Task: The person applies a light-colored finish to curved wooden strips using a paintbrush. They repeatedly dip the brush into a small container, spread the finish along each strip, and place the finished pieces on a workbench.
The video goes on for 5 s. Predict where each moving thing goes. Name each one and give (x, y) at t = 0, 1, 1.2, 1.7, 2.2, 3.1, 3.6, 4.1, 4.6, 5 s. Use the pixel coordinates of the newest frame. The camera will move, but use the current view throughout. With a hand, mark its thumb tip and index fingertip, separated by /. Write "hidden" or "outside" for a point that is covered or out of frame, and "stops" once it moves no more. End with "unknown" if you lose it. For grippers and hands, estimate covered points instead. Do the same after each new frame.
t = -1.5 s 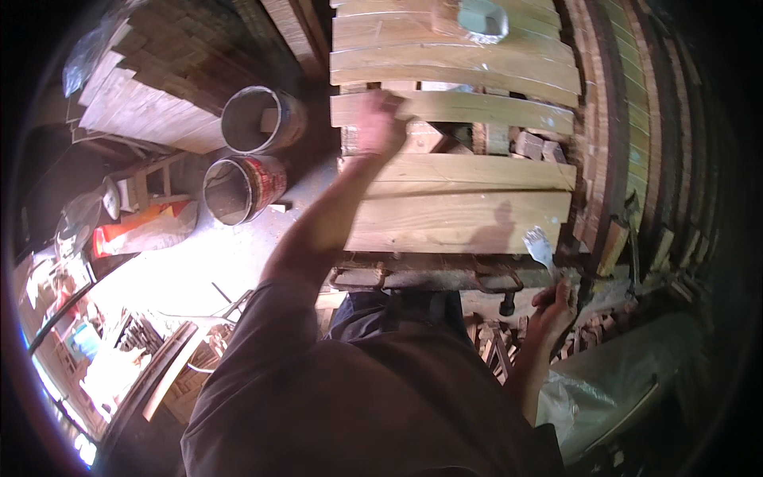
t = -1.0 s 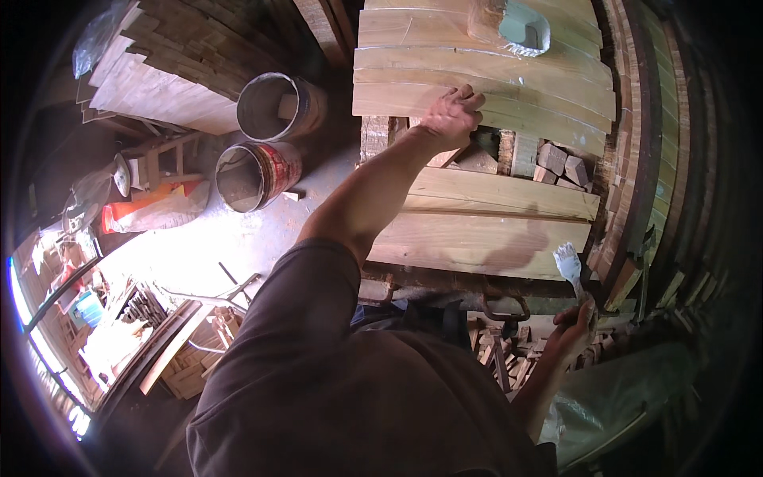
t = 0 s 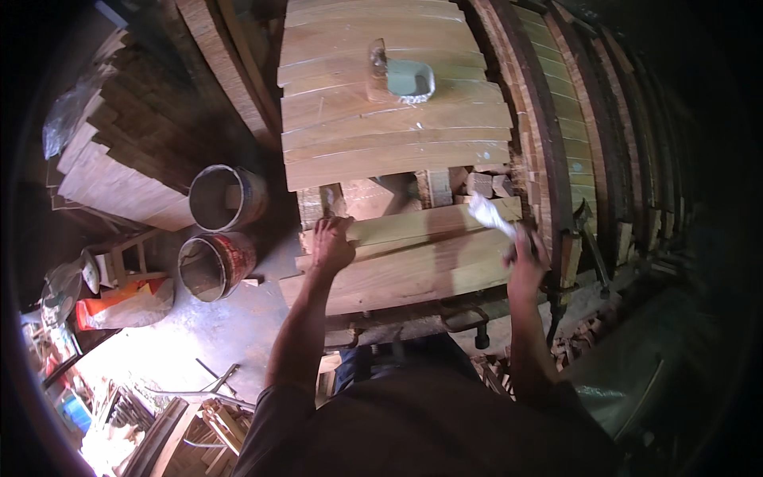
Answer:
paintbrush: (494, 218) (419, 78) (422, 78) (444, 91) (456, 112) (293, 243) (361, 223) (412, 214) (461, 204) (483, 199)
light wooden strip: (411, 225) (422, 229) (421, 227) (398, 220) (378, 223) (384, 217) stops
left hand: (354, 241)/(353, 221) (347, 267)/(345, 264) (331, 266)/(330, 266) (307, 245)/(309, 238) (280, 266)/(259, 248) (318, 309)/(302, 300) (311, 310)/(298, 300) (304, 312)/(294, 300) stops
right hand: (521, 232)/(516, 231) (426, 69)/(426, 71) (440, 67)/(439, 74) (455, 83)/(458, 92) (480, 134)/(476, 146) (304, 230)/(304, 228) (374, 215)/(372, 212) (434, 209)/(431, 206) (479, 202)/(473, 198) (502, 201)/(496, 193)

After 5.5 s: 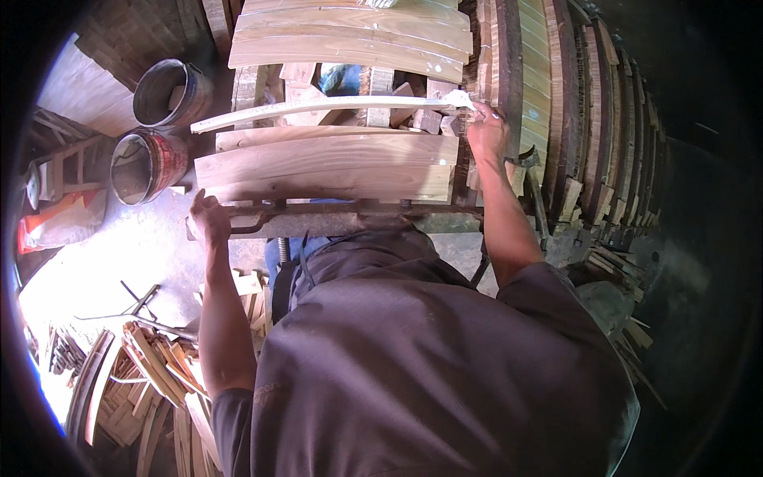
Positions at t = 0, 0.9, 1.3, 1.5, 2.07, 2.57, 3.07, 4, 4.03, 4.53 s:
paintbrush: (461, 101) (250, 104) (190, 111) (222, 105) (279, 102) (472, 110) (361, 95) outside outside outside
left hand: (212, 200)/(203, 190) (216, 197)/(210, 188) (216, 197)/(208, 188) (218, 196)/(211, 187) (254, 185)/(246, 174) (277, 213)/(279, 201) (227, 198)/(211, 189) (223, 198)/(209, 190) (221, 195)/(206, 188) (204, 153)/(192, 136)
right hand: (479, 116)/(475, 104) (272, 102)/(258, 99) (210, 109)/(200, 104) (240, 104)/(228, 98) (302, 106)/(292, 96) (489, 123)/(485, 113) (382, 105)/(376, 95) (415, 7)/outside (419, 3)/outside (469, 68)/(466, 59)

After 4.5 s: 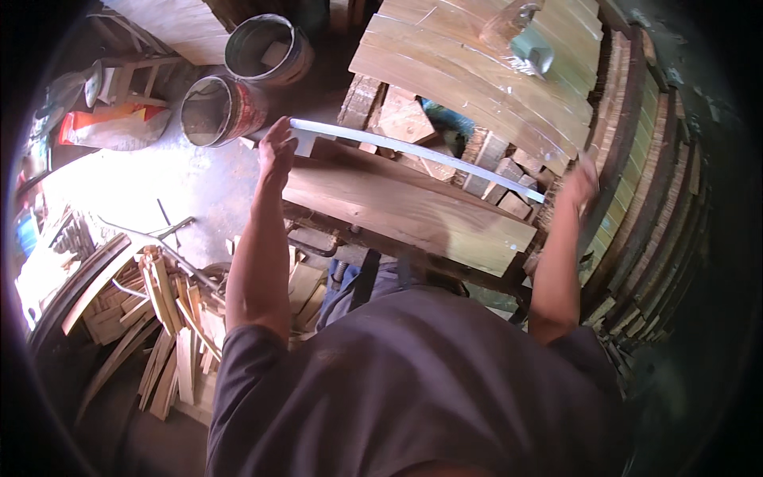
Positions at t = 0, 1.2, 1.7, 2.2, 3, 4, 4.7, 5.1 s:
paintbrush: (528, 62) (528, 62) (528, 62) (528, 62) (528, 62) (536, 57) (541, 58) (539, 74)
light wooden strip: (423, 151) (446, 130) (461, 132) stops
light wooden strip: (415, 175) (415, 175) (415, 175) (424, 191) (413, 158) (420, 156) stops
left hand: (293, 142)/(285, 118) (353, 102)/(329, 79) (338, 102)/(309, 80) (290, 168)/(279, 160) (290, 122)/(282, 124) (269, 168)/(255, 156) (303, 211)/(283, 201) (296, 202)/(289, 195)
right hand: (572, 162)/(573, 152) (551, 202)/(560, 198) (546, 198)/(555, 192) (536, 219)/(533, 219) (537, 200)/(541, 196) (538, 61)/(537, 57) (570, 73)/(558, 75) (559, 103)/(549, 99)

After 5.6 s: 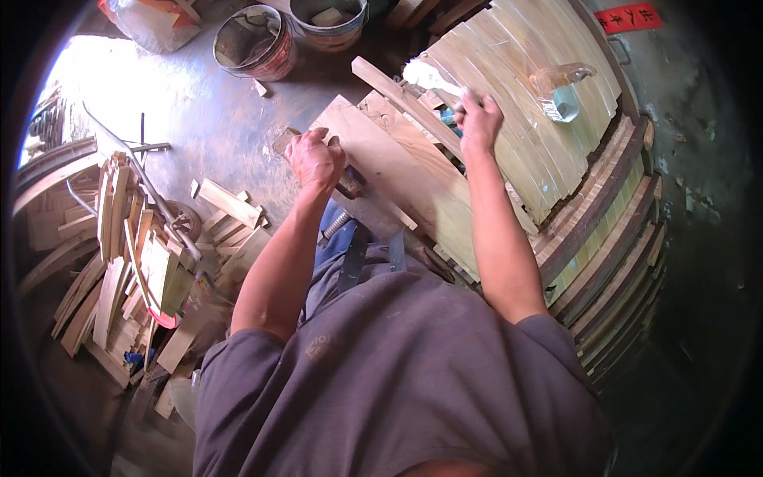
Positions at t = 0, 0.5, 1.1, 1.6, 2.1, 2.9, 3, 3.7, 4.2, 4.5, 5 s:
paintbrush: (434, 80) (399, 72) (479, 154) (525, 216) (570, 202) (569, 112) (569, 113) (463, 112) (454, 129) (396, 76) (398, 76)
left hand: (334, 140)/(325, 133) (334, 139)/(327, 131) (324, 138)/(320, 133) (315, 136)/(309, 127) (313, 141)/(310, 147) (309, 146)/(303, 144) (309, 145)/(303, 143) (319, 142)/(315, 132) (327, 140)/(323, 130) stops
right hand: (465, 92)/(464, 94) (418, 73)/(420, 69) (498, 169)/(501, 161) (532, 234)/(537, 228) (575, 216)/(579, 213) (581, 123)/(578, 126) (580, 126)/(578, 130) (494, 122)/(491, 121) (477, 133)/(476, 127) (418, 76)/(418, 69) (418, 78)/(419, 73)

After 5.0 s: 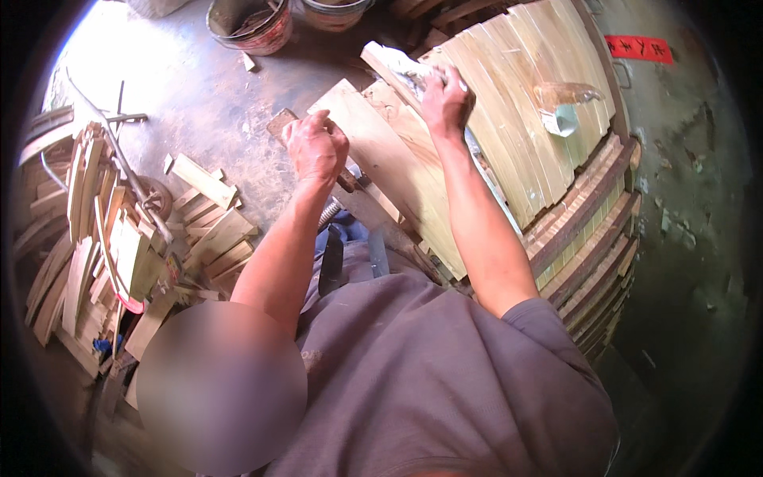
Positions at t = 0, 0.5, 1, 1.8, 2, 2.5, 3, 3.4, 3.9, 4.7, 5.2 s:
paintbrush: (414, 68) (495, 195) (518, 239) (523, 245) (492, 206) (473, 184) (477, 192) (516, 242) (497, 214) (489, 206) (395, 59)
left hand: (329, 124)/(329, 114) (319, 120)/(316, 110) (308, 117)/(301, 106) (303, 119)/(297, 106) (306, 118)/(299, 106) (307, 118)/(300, 108) (304, 117)/(297, 104) (304, 120)/(297, 107) (300, 118)/(293, 108) (315, 127)/(311, 115) (322, 127)/(317, 118)
right hand: (435, 74)/(435, 69) (514, 215)/(517, 207) (532, 261)/(535, 257) (534, 268)/(538, 266) (506, 226)/(507, 227) (494, 210)/(496, 211) (494, 225)/(500, 222) (524, 266)/(528, 264) (507, 244)/(510, 236) (503, 229)/(508, 222) (431, 76)/(426, 66)

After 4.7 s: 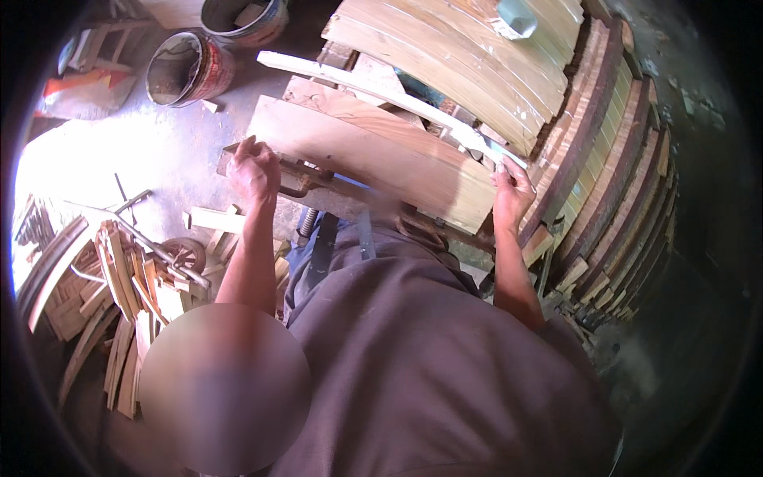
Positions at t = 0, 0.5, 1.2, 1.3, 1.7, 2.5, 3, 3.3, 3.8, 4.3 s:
paintbrush: (478, 144) (303, 48) (433, 110) (454, 125) (288, 77) (519, 39) (515, 41) (515, 41) hidden hidden
light wooden strip: (403, 100) (403, 100) (403, 100) (403, 100) (403, 100) (403, 100) (391, 110) (383, 128) (381, 136) (387, 140)
left hand: (258, 149)/(252, 140) (263, 147)/(258, 140) (265, 150)/(260, 140) (265, 150)/(260, 141) (258, 145)/(251, 139) (239, 93)/(230, 89) (250, 59)/(257, 59) (251, 58)/(254, 47) (255, 66)/(256, 49) (243, 27)/(263, 53)
right hand: (495, 166)/(498, 156) (330, 49)/(320, 42) (459, 131)/(451, 120) (475, 146)/(468, 133) (326, 91)/(316, 80) (538, 67)/(543, 61) (544, 83)/(538, 76) (541, 180)/(536, 180) (513, 184)/(513, 181) (547, 192)/(525, 188)

